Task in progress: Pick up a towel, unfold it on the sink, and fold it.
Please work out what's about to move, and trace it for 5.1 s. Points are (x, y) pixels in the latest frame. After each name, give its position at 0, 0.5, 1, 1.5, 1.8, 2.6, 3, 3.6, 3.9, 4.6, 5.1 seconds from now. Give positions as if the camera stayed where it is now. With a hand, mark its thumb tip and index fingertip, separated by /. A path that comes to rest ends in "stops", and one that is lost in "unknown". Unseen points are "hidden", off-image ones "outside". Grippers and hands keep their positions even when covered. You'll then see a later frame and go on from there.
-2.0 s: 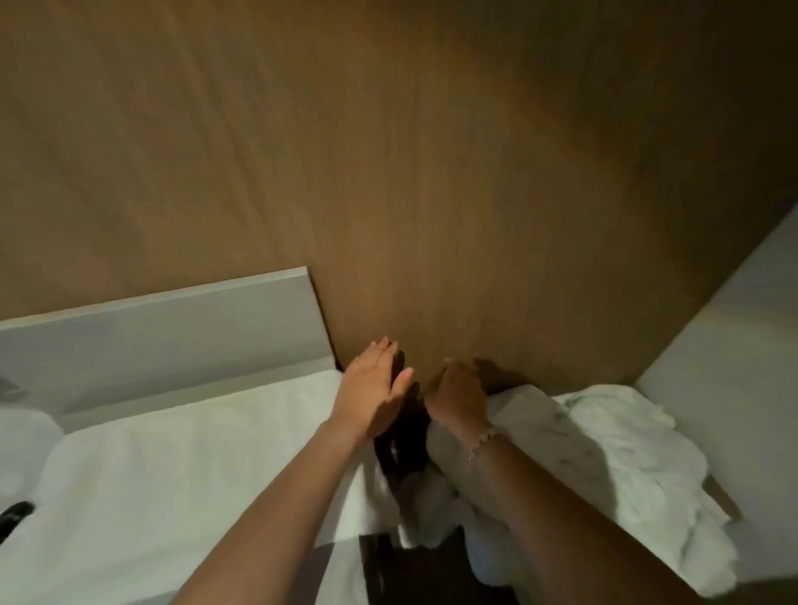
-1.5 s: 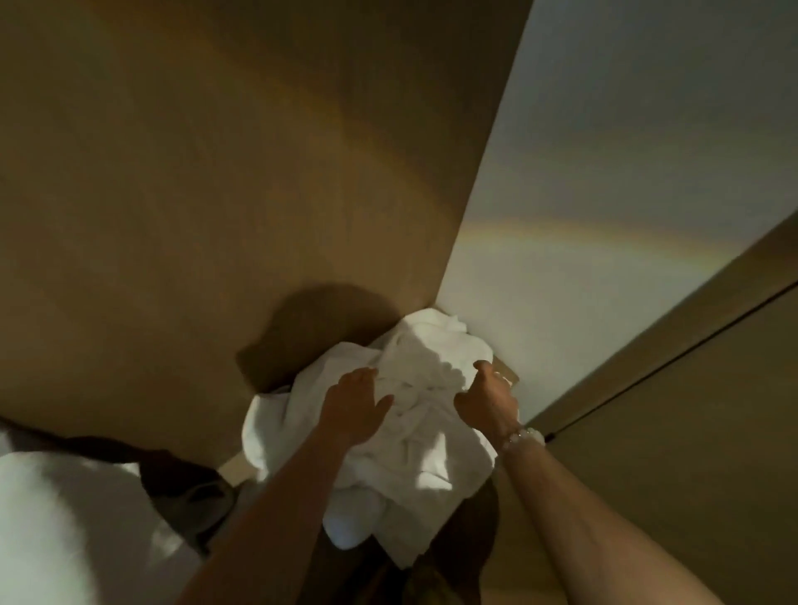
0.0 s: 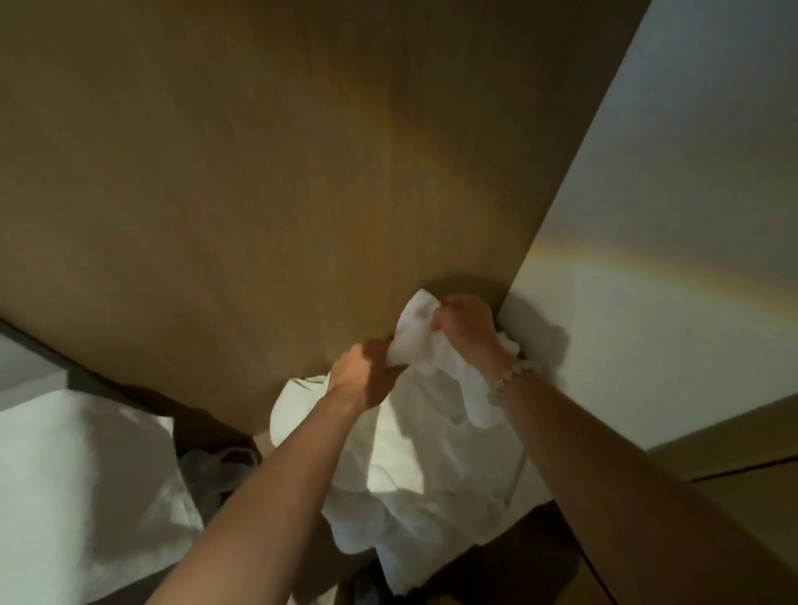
white towel: (443, 362) (478, 372) (210, 556) outside outside outside outside outside outside outside outside
left hand: (406, 358)/(394, 352) (402, 296)/(394, 302) outside unknown
right hand: (440, 321)/(434, 325) (457, 205)/(458, 239) outside unknown

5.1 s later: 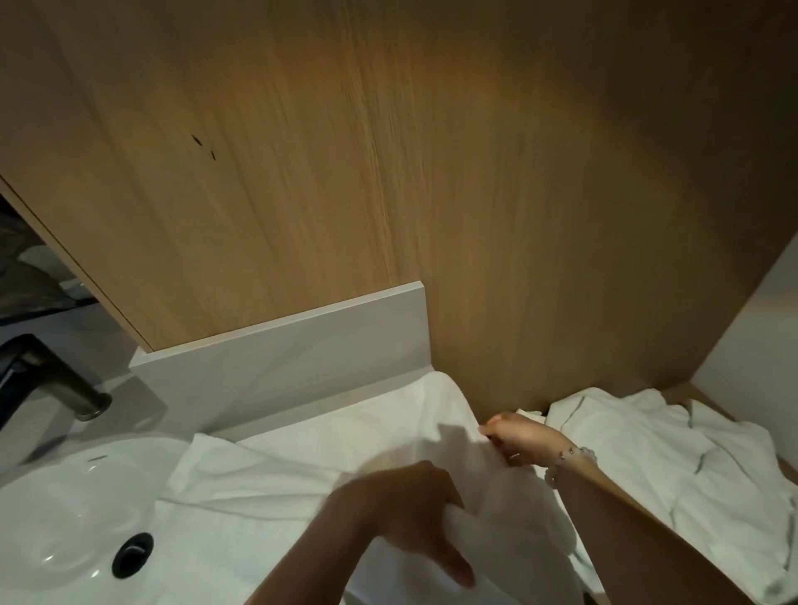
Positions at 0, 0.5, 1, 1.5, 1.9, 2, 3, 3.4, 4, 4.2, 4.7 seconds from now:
white towel: (393, 530) (391, 541) (393, 528) (411, 544) (434, 467) (429, 448) (403, 472) (422, 455) (413, 463) (387, 471) (369, 482)
left hand: (473, 573)/(468, 523) (420, 480)/(392, 419) (420, 479)/(388, 416) (486, 517)/(490, 477) (446, 412)/(460, 384) (415, 391)/(428, 363) (432, 442)/(424, 449) (457, 417)/(415, 447) (407, 434)/(382, 402) (364, 464)/(339, 432) (396, 410)/(387, 387)
right hand: (486, 435)/(492, 440) (507, 489)/(504, 489) (537, 460)/(552, 451) (528, 469)/(509, 483) (522, 382)/(521, 413) (500, 361)/(498, 386) (518, 406)/(514, 413) unknown

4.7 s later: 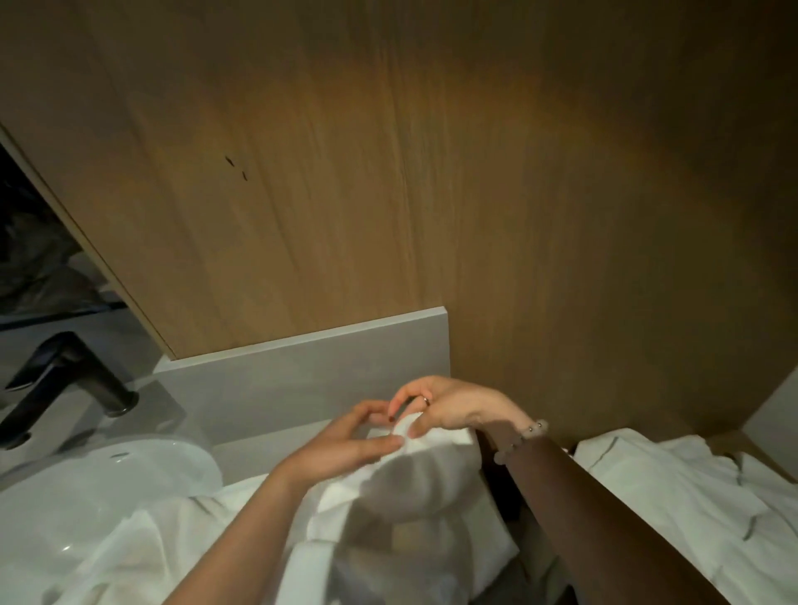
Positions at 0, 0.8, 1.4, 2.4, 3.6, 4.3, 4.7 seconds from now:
white towel: (374, 518) (377, 523) (385, 531) (330, 560) (322, 573) (318, 574) (309, 567)
left hand: (408, 445)/(401, 416) (404, 448)/(388, 457) (440, 420)/(417, 410) (452, 457)/(435, 417) (293, 532)/(301, 529) (259, 474)/(250, 501) (257, 467)/(255, 477)
right hand: (407, 443)/(388, 420) (450, 428)/(458, 446) (448, 444)/(457, 461) (487, 516)/(530, 510) (371, 459)/(402, 468) (366, 462)/(409, 412) (355, 452)/(383, 404)

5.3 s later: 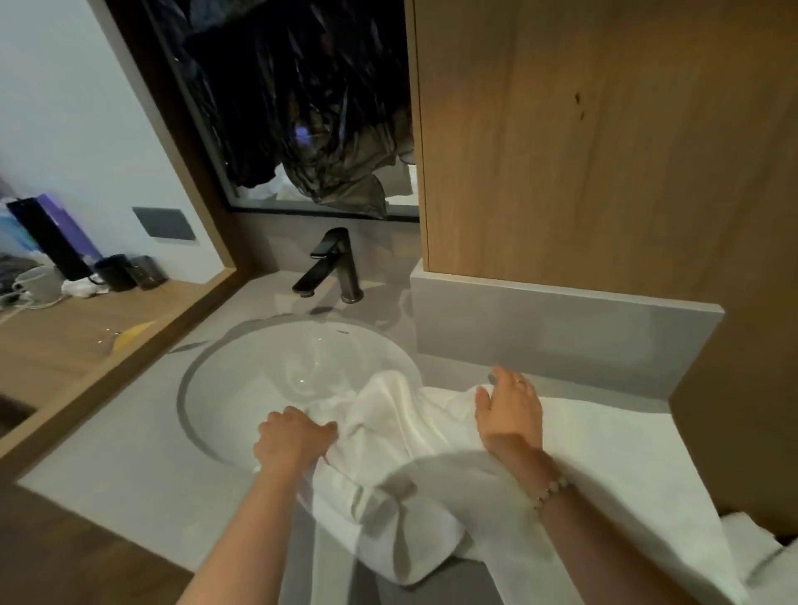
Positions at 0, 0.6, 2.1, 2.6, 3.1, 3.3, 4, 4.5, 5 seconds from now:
white towel: (461, 480) (401, 451) (393, 472) (316, 476) (334, 385) (335, 378) (379, 467) (385, 471) (379, 459)
left hand: (332, 420)/(293, 425) (191, 393)/(198, 395) (272, 393)/(251, 383) (168, 468)/(155, 474) (208, 325)/(210, 317) (185, 305)/(200, 294) (175, 430)/(171, 427) (358, 445)/(369, 444) (340, 382)/(334, 385)
right hand: (481, 382)/(494, 363) (393, 390)/(389, 382) (335, 398)/(357, 388) (251, 423)/(266, 420) (308, 319)/(288, 291) (294, 361)/(269, 326) unknown

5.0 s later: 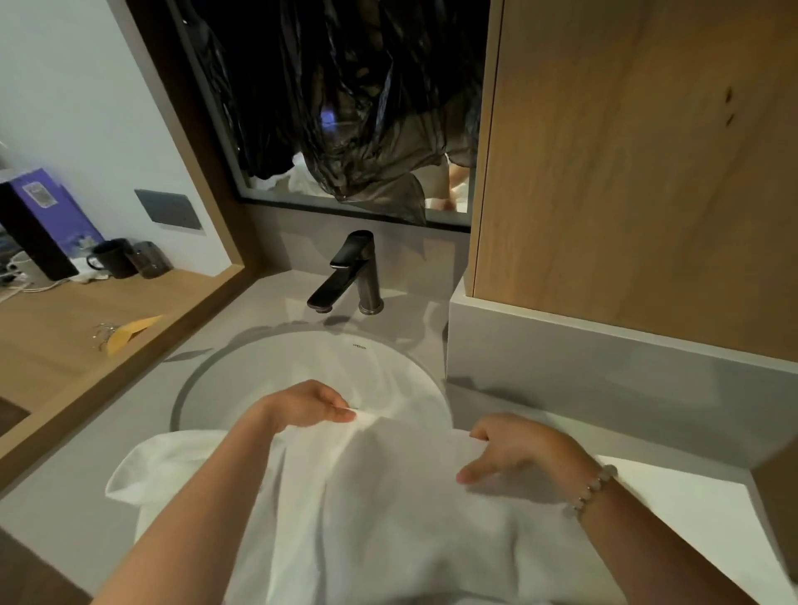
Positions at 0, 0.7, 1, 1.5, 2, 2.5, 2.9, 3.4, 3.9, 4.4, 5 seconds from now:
white towel: (399, 518) (444, 517) (455, 527) (471, 541) (502, 546) (418, 545) (396, 582) (412, 587) outside (529, 564) (544, 541)
left hand: (355, 416)/(348, 419) (439, 423)/(425, 428) (426, 443)/(416, 439) (538, 435)/(536, 412) (624, 508)/(617, 455) (607, 553)/(591, 485) outside outside outside (743, 517)/(706, 514) (721, 486)/(689, 492)
right hand: (451, 475)/(468, 464) (511, 443)/(522, 451) (521, 446)/(544, 466) (720, 484)/(737, 491) (767, 556)/(767, 564) outside/(739, 591) outside outside outside outside (760, 515)/(757, 534)

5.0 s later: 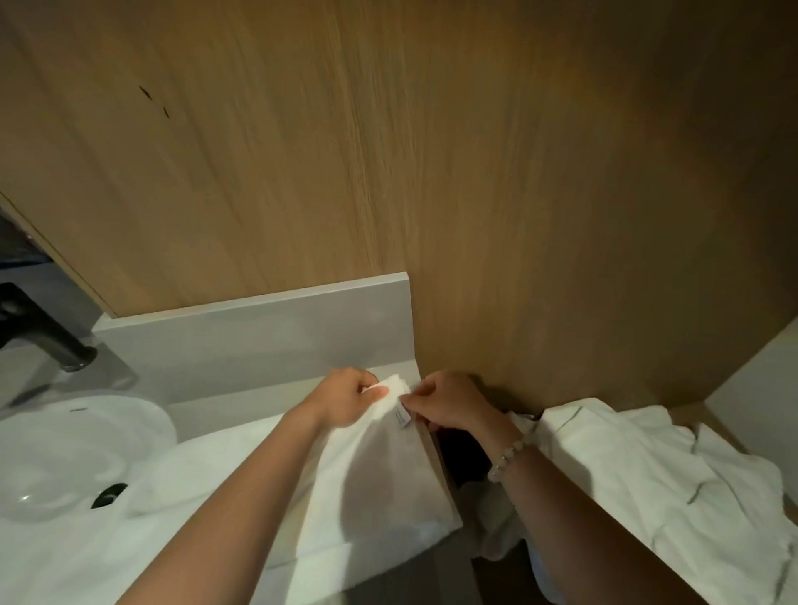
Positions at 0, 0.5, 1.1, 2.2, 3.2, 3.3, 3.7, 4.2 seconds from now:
white towel: (249, 505) (236, 495) (217, 521) (201, 543) (179, 561) (194, 551) (131, 570) (158, 545)
left hand: (386, 383)/(360, 400) (391, 381)/(371, 399) (384, 396)/(374, 392) (428, 470)/(411, 463) outside/(45, 582) outside outside outside
right hand: (399, 392)/(410, 405) (407, 397)/(409, 402) (407, 408)/(394, 390) (429, 485)/(462, 519) (145, 576)/(121, 519) outside/(100, 559) (106, 562)/(137, 549) (87, 497)/(113, 493)

